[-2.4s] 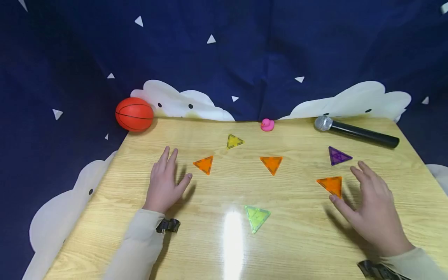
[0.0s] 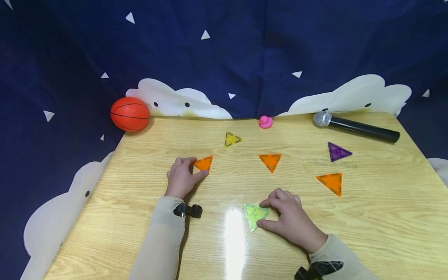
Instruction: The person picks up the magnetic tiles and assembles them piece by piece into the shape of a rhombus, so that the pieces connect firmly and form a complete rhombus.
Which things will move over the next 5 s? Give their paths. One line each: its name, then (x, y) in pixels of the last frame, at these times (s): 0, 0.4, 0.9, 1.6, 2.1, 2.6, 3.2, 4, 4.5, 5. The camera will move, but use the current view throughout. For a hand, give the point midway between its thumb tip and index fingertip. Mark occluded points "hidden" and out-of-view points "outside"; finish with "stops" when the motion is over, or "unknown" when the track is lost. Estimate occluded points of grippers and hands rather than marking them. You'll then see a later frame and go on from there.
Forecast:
orange triangular magnetic tile: (204, 163) (206, 165) (207, 166) (216, 170) (221, 174) (227, 178) (236, 184) (242, 186) stops
light green triangular magnetic tile: (255, 215) (254, 209) (258, 193) stops
left hand: (205, 166) (206, 168) (207, 169) (216, 172) (221, 175) (227, 180) (236, 185) (240, 185) (241, 183) (245, 183)
right hand: (259, 215) (259, 210) (263, 195) stops

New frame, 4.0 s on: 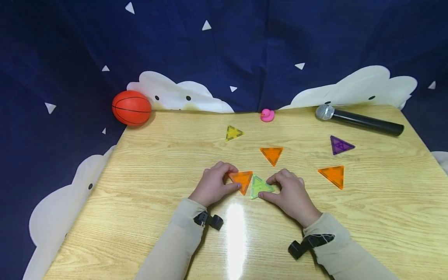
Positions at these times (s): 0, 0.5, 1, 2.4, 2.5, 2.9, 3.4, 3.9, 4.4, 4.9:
orange triangular magnetic tile: (243, 180) (244, 182) (246, 181) (245, 181) (246, 181) (246, 182) (240, 179) (240, 180) (234, 182) (230, 183)
light green triangular magnetic tile: (260, 187) (260, 186) (259, 188) (258, 189) (258, 189) (258, 191) (252, 180) (252, 182) (248, 188) (243, 189)
yellow triangular magnetic tile: (233, 133) (233, 133) (233, 133) (233, 133) (233, 133) (233, 133) (231, 133) (236, 148) (239, 154) (245, 164)
left hand: (241, 179) (243, 177) (246, 176) (246, 176) (246, 176) (245, 177) (240, 175) (241, 175) (235, 177) (231, 177)
right hand: (265, 189) (265, 189) (265, 190) (261, 162) (258, 160) (244, 150) (233, 140) (235, 149) (237, 153) (245, 161)

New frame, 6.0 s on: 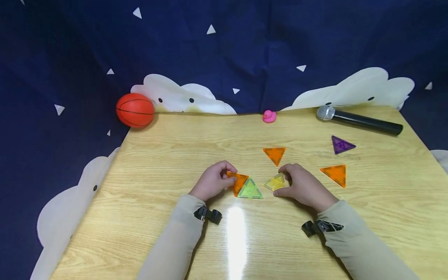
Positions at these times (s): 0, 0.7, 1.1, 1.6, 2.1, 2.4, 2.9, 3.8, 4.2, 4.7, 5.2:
orange triangular magnetic tile: (238, 181) (246, 183) (248, 183) (249, 182) (251, 184) (255, 187) (262, 187) (261, 187) (257, 186) (254, 184) (243, 176)
light green triangular magnetic tile: (250, 191) (259, 192) (260, 192) (261, 191) (262, 190) (264, 191) (267, 195) (267, 195) (265, 193) (264, 187) (252, 179)
yellow triangular magnetic tile: (276, 183) (284, 173) (274, 180) (270, 182) (270, 181) (270, 179) (270, 180) (269, 182) (266, 181) (264, 178) (252, 169)
left hand: (238, 176) (246, 177) (248, 178) (249, 177) (254, 179) (258, 181) (263, 183) (265, 183) (266, 184) (262, 180) (250, 173)
right hand: (277, 181) (285, 179) (279, 186) (273, 187) (273, 185) (273, 184) (274, 183) (271, 183) (271, 182) (275, 180) (286, 170)

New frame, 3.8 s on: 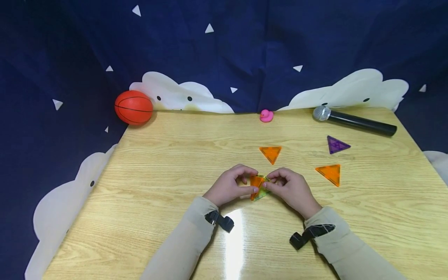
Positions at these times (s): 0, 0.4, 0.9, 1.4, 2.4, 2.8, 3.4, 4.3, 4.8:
orange triangular magnetic tile: (256, 184) (252, 184) (249, 182) (239, 174) (213, 161) stops
light green triangular magnetic tile: (262, 193) (260, 190) (259, 185) (247, 177) (222, 164) stops
yellow triangular magnetic tile: (265, 180) (261, 179) (260, 176) (247, 168) (220, 155) stops
left hand: (260, 181) (261, 182) (257, 178) (246, 171) (219, 158) (223, 152) (249, 157) (267, 152) (269, 154)
right hand: (267, 182) (266, 180) (270, 178) (281, 169) (340, 148) (348, 146) (346, 147) (344, 149) (342, 149)

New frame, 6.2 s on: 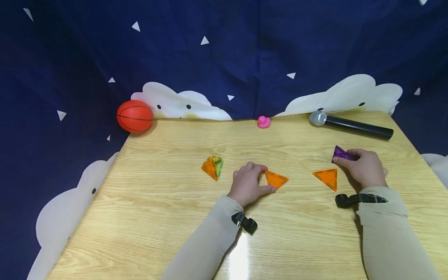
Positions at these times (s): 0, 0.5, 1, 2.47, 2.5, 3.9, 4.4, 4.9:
purple triangular magnetic tile: (341, 155) (343, 155) (338, 151) (285, 165) (284, 165) (275, 173) stops
right hand: (343, 154) (343, 155) (341, 146) (292, 167) (291, 168) (293, 164) (314, 165) (331, 169)

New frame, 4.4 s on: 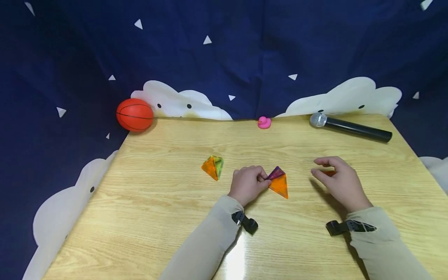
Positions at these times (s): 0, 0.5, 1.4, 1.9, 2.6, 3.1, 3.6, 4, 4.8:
orange triangular magnetic tile: (328, 174) (326, 180) (327, 181) (328, 180) (313, 181) (300, 181) (294, 180) (288, 181) (285, 181)
right hand: (315, 166) (331, 171) (329, 178) (328, 182) (312, 184) (299, 181) (295, 183) (291, 184) (290, 182)

